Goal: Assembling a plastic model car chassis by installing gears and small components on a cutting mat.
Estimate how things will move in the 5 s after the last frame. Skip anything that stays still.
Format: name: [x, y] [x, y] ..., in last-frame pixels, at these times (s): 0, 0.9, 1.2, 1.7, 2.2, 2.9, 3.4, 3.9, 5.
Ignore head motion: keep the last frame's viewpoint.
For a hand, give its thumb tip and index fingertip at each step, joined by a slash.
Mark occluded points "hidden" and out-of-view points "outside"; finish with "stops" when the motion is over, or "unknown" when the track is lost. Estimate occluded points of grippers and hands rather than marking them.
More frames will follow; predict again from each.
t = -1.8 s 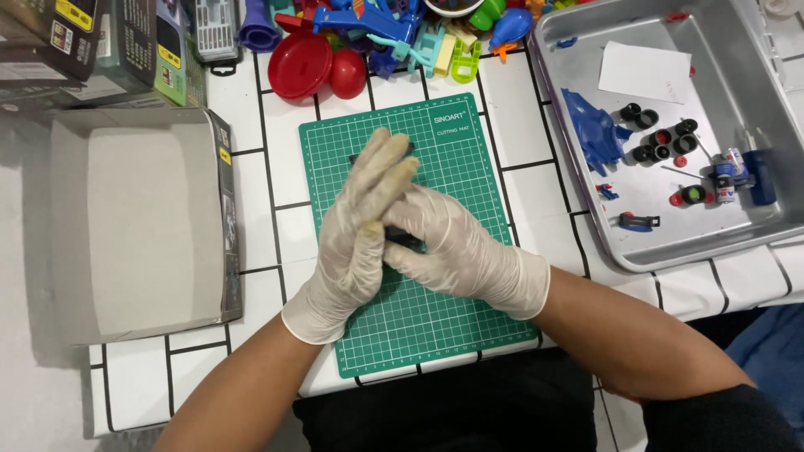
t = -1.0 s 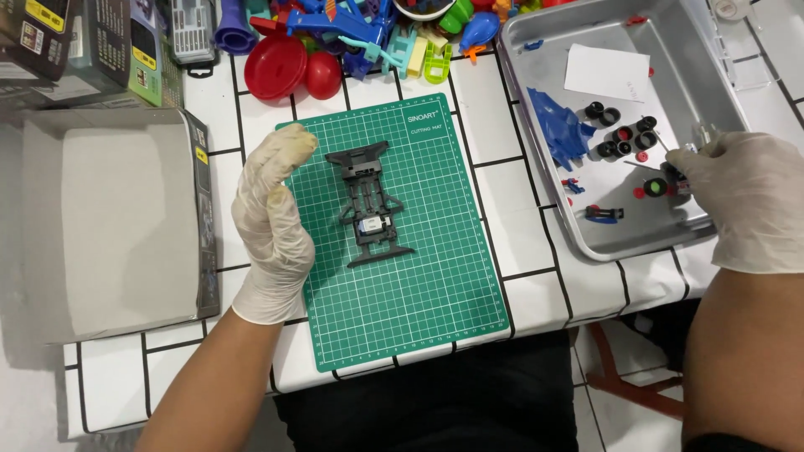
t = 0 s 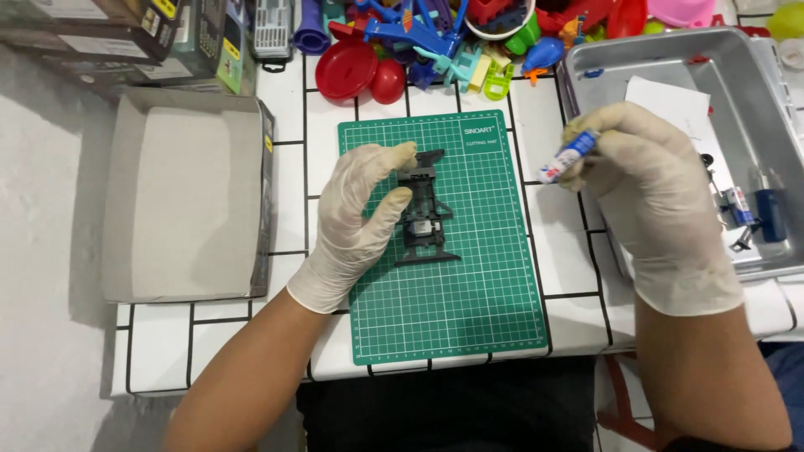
blue and white AA battery: [569, 156] [378, 141] [378, 138] [390, 133] [415, 134] [397, 166] [392, 170] [393, 178] [402, 160]
left hand: [404, 189]/[405, 150] [402, 169]/[393, 148] [406, 170]/[399, 151] [415, 175]/[402, 139] [394, 191]/[397, 140] [407, 202]/[415, 160] [408, 203]/[415, 161] stops
right hand: [591, 136]/[571, 137] [428, 175]/[430, 149] [421, 183]/[425, 158] [421, 184]/[421, 128] [447, 158]/[440, 128] [420, 196]/[425, 170] [421, 192]/[420, 169] [427, 198]/[421, 175] [435, 184]/[439, 162]

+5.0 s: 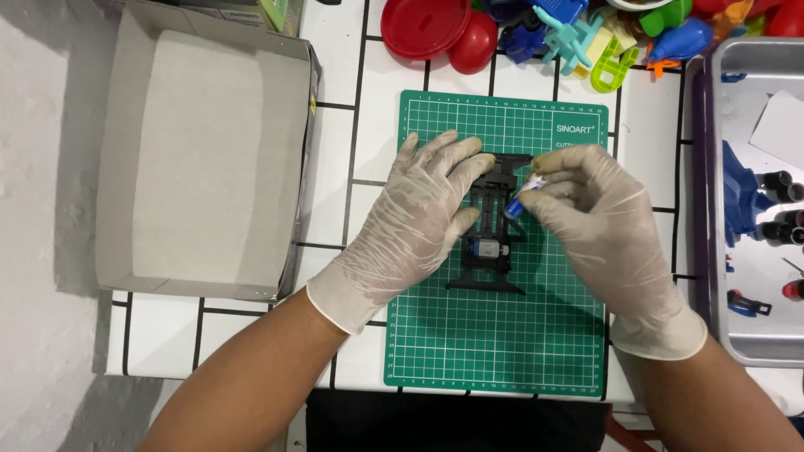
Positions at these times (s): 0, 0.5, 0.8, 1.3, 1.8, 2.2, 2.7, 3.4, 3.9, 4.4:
blue and white AA battery: [525, 196] [522, 229] [523, 234] [550, 198] [549, 196] [547, 197] [561, 224] [556, 223] [554, 228] [580, 185]
left hand: [475, 213]/[492, 162] [472, 214]/[492, 164] [469, 215]/[490, 182] [471, 210]/[496, 183] [473, 213]/[504, 186] [477, 215]/[493, 139] [480, 215]/[515, 137] [495, 212]/[491, 124] [494, 201]/[498, 173] [487, 194]/[488, 171]
right hand: [519, 199]/[528, 171] [525, 240]/[497, 189] [520, 248]/[501, 182] [546, 205]/[532, 187] [548, 204]/[531, 185] [548, 206]/[521, 186] [533, 186]/[542, 222] [528, 182]/[544, 220] [521, 200]/[511, 203] [528, 197]/[557, 119]

